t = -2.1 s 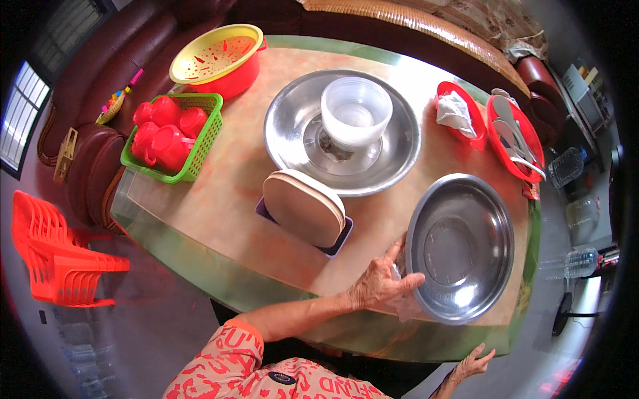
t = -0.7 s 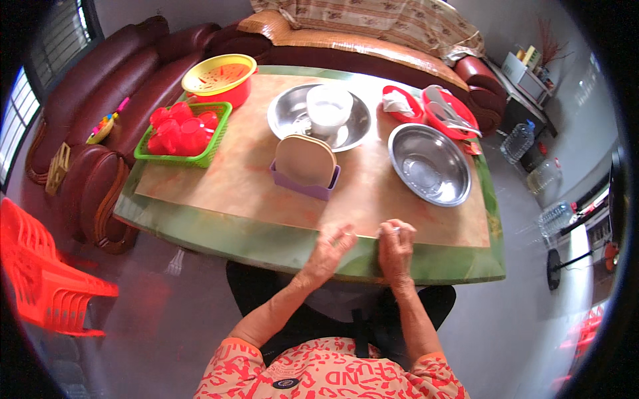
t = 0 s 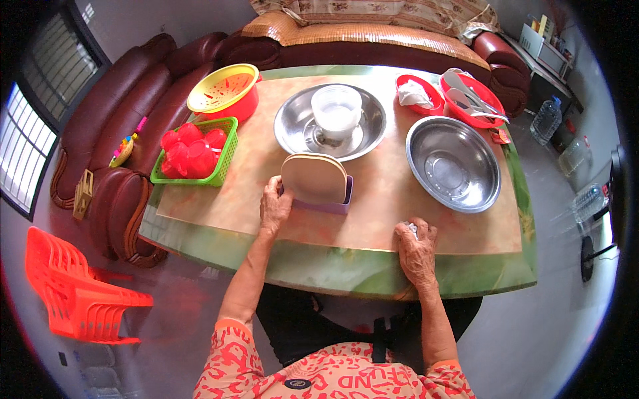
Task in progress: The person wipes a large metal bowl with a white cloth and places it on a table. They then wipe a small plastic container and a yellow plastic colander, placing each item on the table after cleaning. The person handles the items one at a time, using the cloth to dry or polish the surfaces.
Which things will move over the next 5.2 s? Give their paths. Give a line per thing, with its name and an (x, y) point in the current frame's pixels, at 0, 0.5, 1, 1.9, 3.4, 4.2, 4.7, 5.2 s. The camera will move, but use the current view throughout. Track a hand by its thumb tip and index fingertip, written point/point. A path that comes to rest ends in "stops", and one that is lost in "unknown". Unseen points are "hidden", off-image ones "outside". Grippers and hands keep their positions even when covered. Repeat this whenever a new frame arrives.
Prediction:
white wiping cloth: (411, 230) (413, 229) (412, 230) (412, 232) (388, 301) (422, 275) (494, 290) (495, 279)
purple holder with beige plates: (316, 184) (273, 217) (238, 197) stops
large wide steel basin: (329, 127) (329, 127) (329, 127) (337, 150) (352, 221) stops
stack of translucent plastic containers: (336, 111) (336, 111) (336, 111) (344, 131) (361, 218) (346, 211) (475, 255) (480, 246)
left hand: (290, 184)/(285, 174) (239, 222)/(245, 211) (212, 211)/(209, 205) (316, 187)/(320, 187) (282, 240)/(259, 220) (326, 223)/(331, 201) (449, 252)/(461, 220) (474, 238)/(467, 223)
right hand: (404, 239)/(399, 226) (403, 237)/(401, 225) (404, 239)/(401, 227) (403, 241)/(402, 229) (393, 278)/(388, 277) (428, 262)/(428, 260) (510, 279)/(511, 268) (489, 279)/(496, 265)

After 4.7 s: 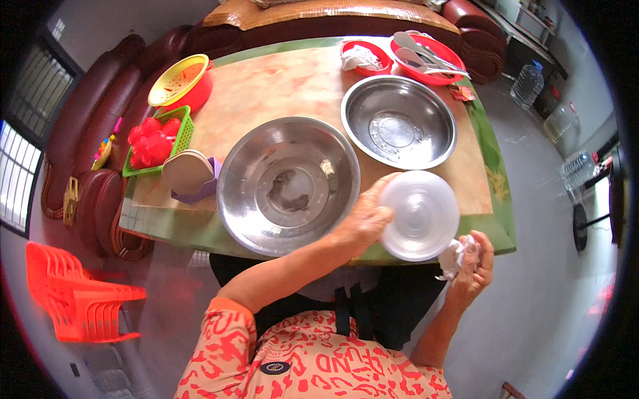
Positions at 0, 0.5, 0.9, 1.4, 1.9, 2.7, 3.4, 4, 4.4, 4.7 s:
white wiping cloth: (454, 257) (455, 244) (462, 237) (468, 238) (467, 233) (498, 272) (371, 266) (406, 236) (381, 271) (418, 241)
stack of translucent plastic containers: (417, 215) (433, 207) (437, 207) (438, 207) (450, 194) (459, 191) stops
clear plastic container: hidden hidden hidden hidden (453, 191) (479, 222) (377, 224) (375, 238) (368, 228) (370, 242)
left hand: (389, 214)/(403, 179) (423, 199)/(419, 183) (422, 213)/(401, 181) (427, 236)/(408, 177) (431, 212)/(420, 167) (445, 247)/(453, 207) (367, 273)/(377, 255) (372, 278)/(384, 273) (367, 280)/(373, 270) (370, 286)/(383, 279)
right hand: (472, 245)/(474, 232) (449, 245)/(453, 229) (446, 242)/(451, 231) (448, 241)/(454, 230) (450, 231)/(455, 220) (477, 263)/(486, 258) (341, 289)/(365, 274) (402, 244)/(417, 221) (369, 272)/(389, 253) (427, 238)/(433, 213)

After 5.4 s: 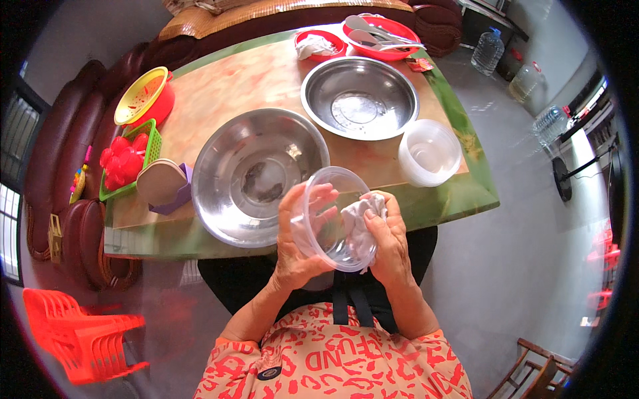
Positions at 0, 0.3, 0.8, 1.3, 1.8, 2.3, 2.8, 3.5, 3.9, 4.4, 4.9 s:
white wiping cloth: (361, 221) (389, 202) (329, 232) (318, 210) (310, 211) (290, 243) (288, 214) (303, 253) (313, 245) (303, 242) (310, 226)
clear plastic container: (334, 218) (315, 219) (318, 226) (317, 227) (313, 226) (309, 234) (303, 228) (308, 233) (312, 226) (307, 210) (303, 228)
left hand: (334, 262)/(304, 177) (293, 247)/(289, 182) (307, 244)/(307, 184) (279, 235)/(309, 186) (264, 237)/(300, 185) (257, 229)/(302, 193) (246, 216)/(296, 192) (255, 219)/(302, 191) (269, 210)/(302, 189) (267, 233)/(288, 174) (255, 217)/(303, 191)
right hand: (368, 214)/(365, 197) (384, 211)/(405, 165) (342, 244)/(336, 229) (329, 226)/(322, 202) (319, 229)/(322, 212) (301, 263)/(283, 250) (308, 235)/(298, 208) (324, 267)/(317, 255) (333, 256)/(318, 245) (319, 262)/(316, 245) (333, 244)/(322, 227)

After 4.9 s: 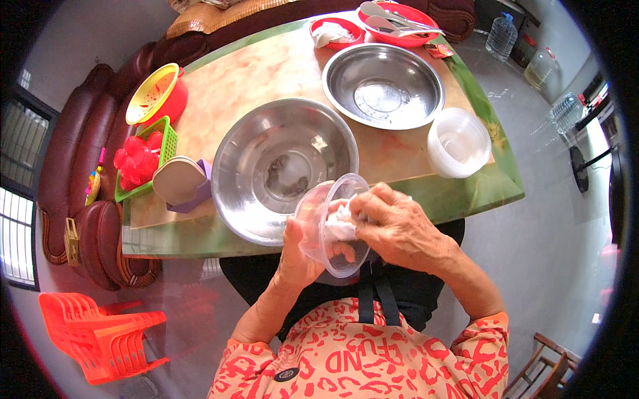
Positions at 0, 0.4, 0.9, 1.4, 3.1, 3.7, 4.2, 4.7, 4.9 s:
white wiping cloth: (340, 221) (335, 244) (336, 218) (317, 209) (308, 213) (328, 189) (333, 232) (319, 215) (311, 244)
clear plastic container: (333, 224) (334, 227) (338, 225) (338, 223) (325, 221) (323, 217) (318, 216) (326, 219) (327, 222)
left hand: (283, 216)/(331, 184) (290, 218)/(334, 189) (293, 214)/(337, 192) (290, 219)/(334, 193) (276, 226)/(309, 179) (272, 218)/(303, 180) (274, 219)/(296, 180) (289, 221)/(307, 181) (284, 221)/(309, 180)
right hand: (364, 240)/(352, 223) (350, 256)/(340, 241) (348, 243)/(344, 213) (325, 217)/(332, 207) (319, 226)/(307, 205) (341, 204)/(338, 187) (350, 233)/(348, 221) (335, 233)/(333, 219) (330, 243)/(334, 239)

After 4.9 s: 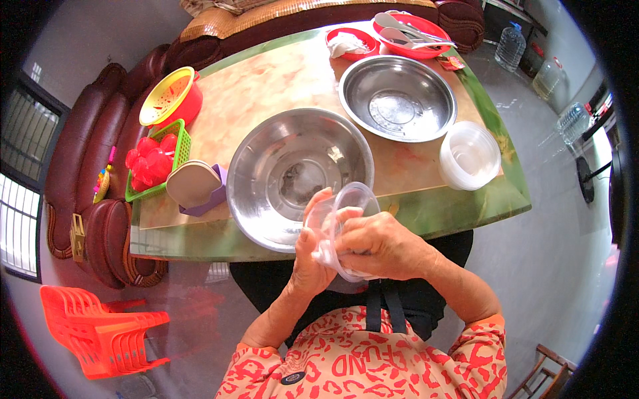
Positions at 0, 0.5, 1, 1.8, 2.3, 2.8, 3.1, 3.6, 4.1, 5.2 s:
white wiping cloth: (326, 251) (325, 244) (334, 233) (340, 222) (361, 250) (381, 212) (402, 198) (377, 229) (358, 266) (410, 183)
clear plastic container: (342, 230) (342, 226) (345, 232) (338, 234) (335, 230) (346, 233) (348, 217) (344, 242) (340, 232) (347, 234)
left hand: (302, 228)/(324, 189) (298, 225)/(326, 188) (296, 228)/(331, 194) (294, 231)/(321, 189) (291, 228)/(317, 188) (310, 236)/(318, 187) (328, 224)/(305, 185) (342, 225)/(348, 201) (344, 232)/(360, 208) (354, 264)/(366, 246)
right hand: (345, 251)/(348, 247) (337, 251)/(336, 242) (337, 246)/(331, 226) (353, 242)/(346, 217) (380, 253)/(378, 246) (374, 218)/(367, 215) (389, 206)/(397, 203) (367, 244)/(368, 217) (358, 277)/(353, 262) (406, 185)/(400, 160)

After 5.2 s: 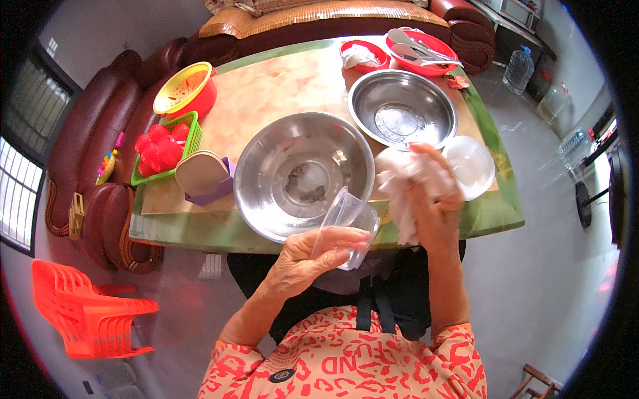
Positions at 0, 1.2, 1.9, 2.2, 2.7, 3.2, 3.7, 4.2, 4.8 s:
white wiping cloth: (407, 185) (345, 231) (359, 215) (340, 243) (363, 214) (372, 225) (367, 222) (355, 229) (355, 235)
clear plastic container: (346, 228) (349, 221) (356, 239) (346, 226) (357, 246) (362, 251) (359, 227) (353, 217) (355, 222)
left hand: (351, 257)/(363, 242) (352, 265)/(359, 251) (361, 277)/(369, 260) (360, 276)/(359, 244) (365, 285)/(357, 276) (362, 296)/(363, 282) (363, 261)/(370, 244) (358, 266)/(365, 246) (354, 272)/(361, 257)
right hand: (403, 186)/(400, 163) (357, 234)/(358, 220) (367, 224)/(371, 212) (355, 249)/(357, 236) (371, 224)/(375, 215) (378, 239)/(374, 222) (379, 221)/(381, 208) (364, 237)/(366, 224) (361, 253)/(363, 238)

